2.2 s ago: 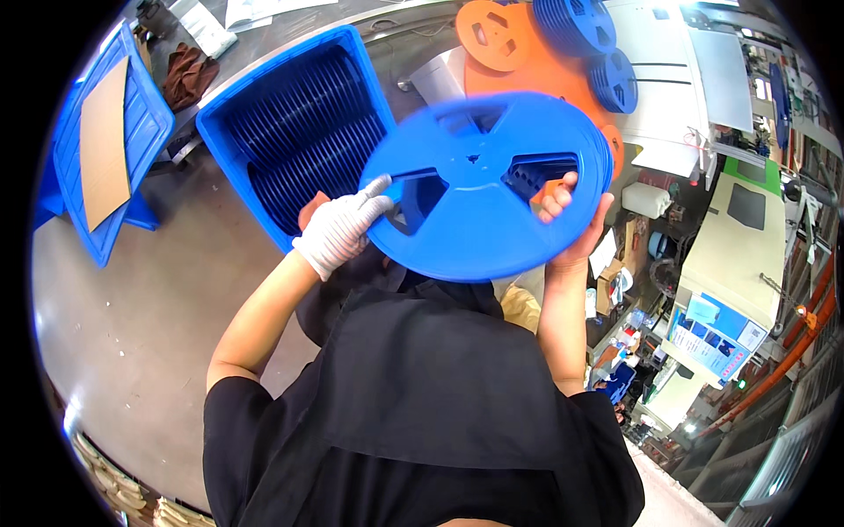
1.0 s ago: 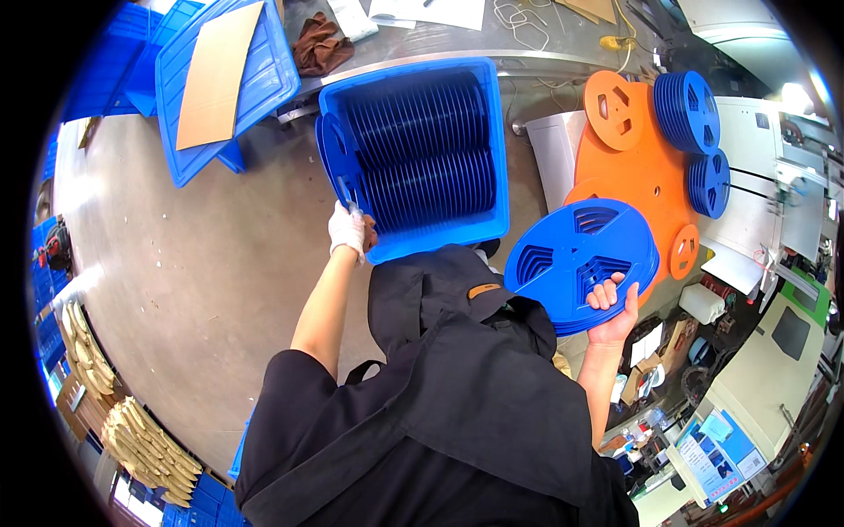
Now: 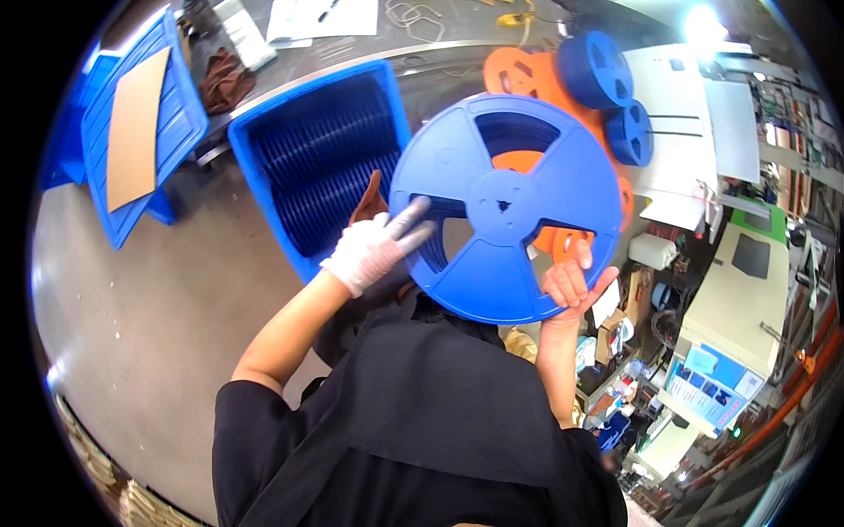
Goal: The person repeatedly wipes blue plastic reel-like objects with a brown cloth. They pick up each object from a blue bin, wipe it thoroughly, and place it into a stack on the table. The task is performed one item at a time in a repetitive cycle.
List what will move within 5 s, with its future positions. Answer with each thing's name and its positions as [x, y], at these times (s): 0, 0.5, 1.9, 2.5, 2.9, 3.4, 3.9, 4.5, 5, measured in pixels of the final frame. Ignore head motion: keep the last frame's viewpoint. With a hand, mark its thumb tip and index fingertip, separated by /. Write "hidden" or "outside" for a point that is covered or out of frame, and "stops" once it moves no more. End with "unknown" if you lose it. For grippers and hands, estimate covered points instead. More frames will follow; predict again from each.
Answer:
blue plastic reel: [504, 207] [499, 205] [257, 186] [250, 177] [276, 172] [279, 194] [254, 190] [258, 184] hidden
stack of blue plastic reels: [509, 213] [537, 233] [510, 233] [510, 235] [509, 234] [506, 235] [505, 237] [507, 241] [531, 218]
small brown cloth: [368, 202] [360, 227] [291, 240] [279, 234] [274, 265] [281, 278] [287, 249] [282, 236] [303, 267]
left hand: [396, 244]/[428, 233] [398, 258]/[409, 242] [271, 217]/[270, 212] [265, 211]/[266, 208] [249, 239]/[250, 231] [262, 245]/[262, 239] [247, 222]/[268, 240] [266, 207]/[271, 211] [342, 240]/[337, 211]
right hand: [620, 270]/[589, 263] [614, 247]/[573, 228] [570, 241]/[546, 240] [571, 244]/[546, 242] [572, 243]/[546, 240] [570, 241]/[543, 240] [566, 247]/[540, 244] [565, 250]/[540, 247] [623, 257]/[593, 244]

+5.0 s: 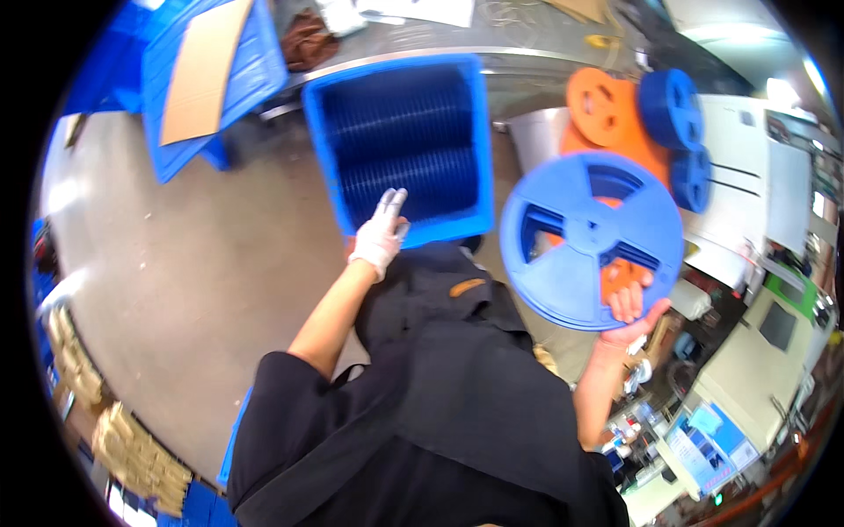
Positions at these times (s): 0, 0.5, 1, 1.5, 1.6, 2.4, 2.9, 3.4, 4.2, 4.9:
blue plastic reel: [591, 229] [596, 230] [591, 230] [513, 211] [500, 202] [326, 192] [316, 177] [319, 152] hidden hidden
blue plastic reel: hidden hidden hidden hidden hidden hidden hidden hidden [572, 211] [524, 175]
stack of blue plastic reels: [592, 242] [590, 237] [582, 249] [609, 274] [601, 271] [565, 261] [567, 263] [569, 268] [571, 222] [633, 213]
small brown cloth: [353, 246] [435, 195] [447, 202] [414, 283] [404, 280] [343, 250] [338, 241] [333, 212] [401, 193] [473, 260]
left hand: [398, 227]/[398, 197] [477, 258]/[502, 242] [474, 257]/[495, 245] [422, 253]/[429, 243] [409, 247]/[417, 237] [330, 214]/[331, 213] [314, 204]/[323, 217] [322, 177]/[320, 178] [445, 221]/[483, 206] [470, 219]/[471, 216]
right hand: [671, 298]/[646, 280] [691, 315]/[665, 305] [689, 306]/[663, 263] [639, 277]/[622, 267] [632, 274]/[617, 266] [596, 257]/[580, 256] [597, 261]/[580, 259] [599, 271]/[583, 267] [659, 285]/[635, 245] [640, 217]/[630, 208]

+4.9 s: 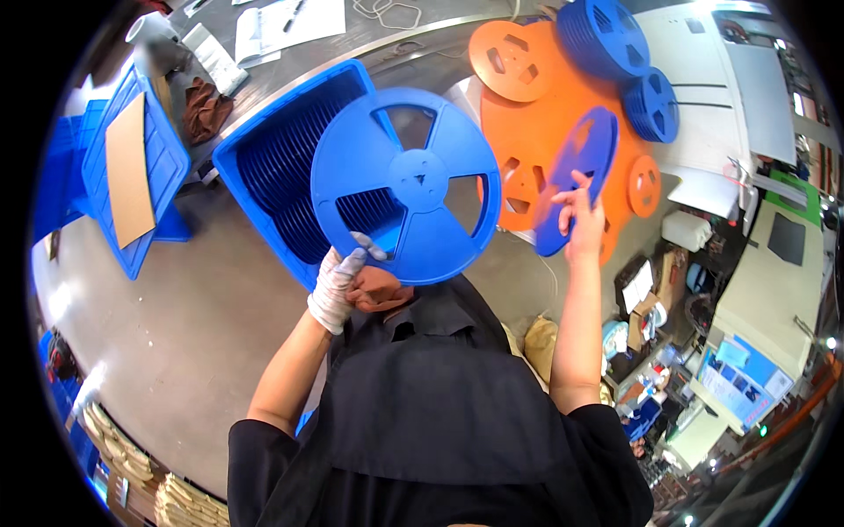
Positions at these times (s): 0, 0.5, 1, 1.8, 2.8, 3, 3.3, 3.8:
blue plastic reel: [415, 182] [399, 190] [315, 253] [246, 259] hidden hidden hidden hidden
stack of blue plastic reels: [576, 180] [539, 185] stops
small brown cloth: [378, 290] [371, 301] [321, 339] [269, 317] [320, 322] [318, 345] [283, 327] [245, 294]
left hand: [363, 250]/[369, 243] [352, 270]/[354, 262] [308, 318]/[313, 314] [264, 314]/[266, 311] [322, 322]/[310, 313] [344, 335]/[335, 325] [308, 312]/[301, 302] [264, 292]/[260, 278]
right hand: [580, 186]/[569, 175] [491, 211]/[508, 196] [445, 223]/[450, 198] [279, 186]/[263, 166] [263, 192]/[251, 168] [271, 201]/[257, 183] [320, 241]/[305, 219] [388, 163]/[390, 144]

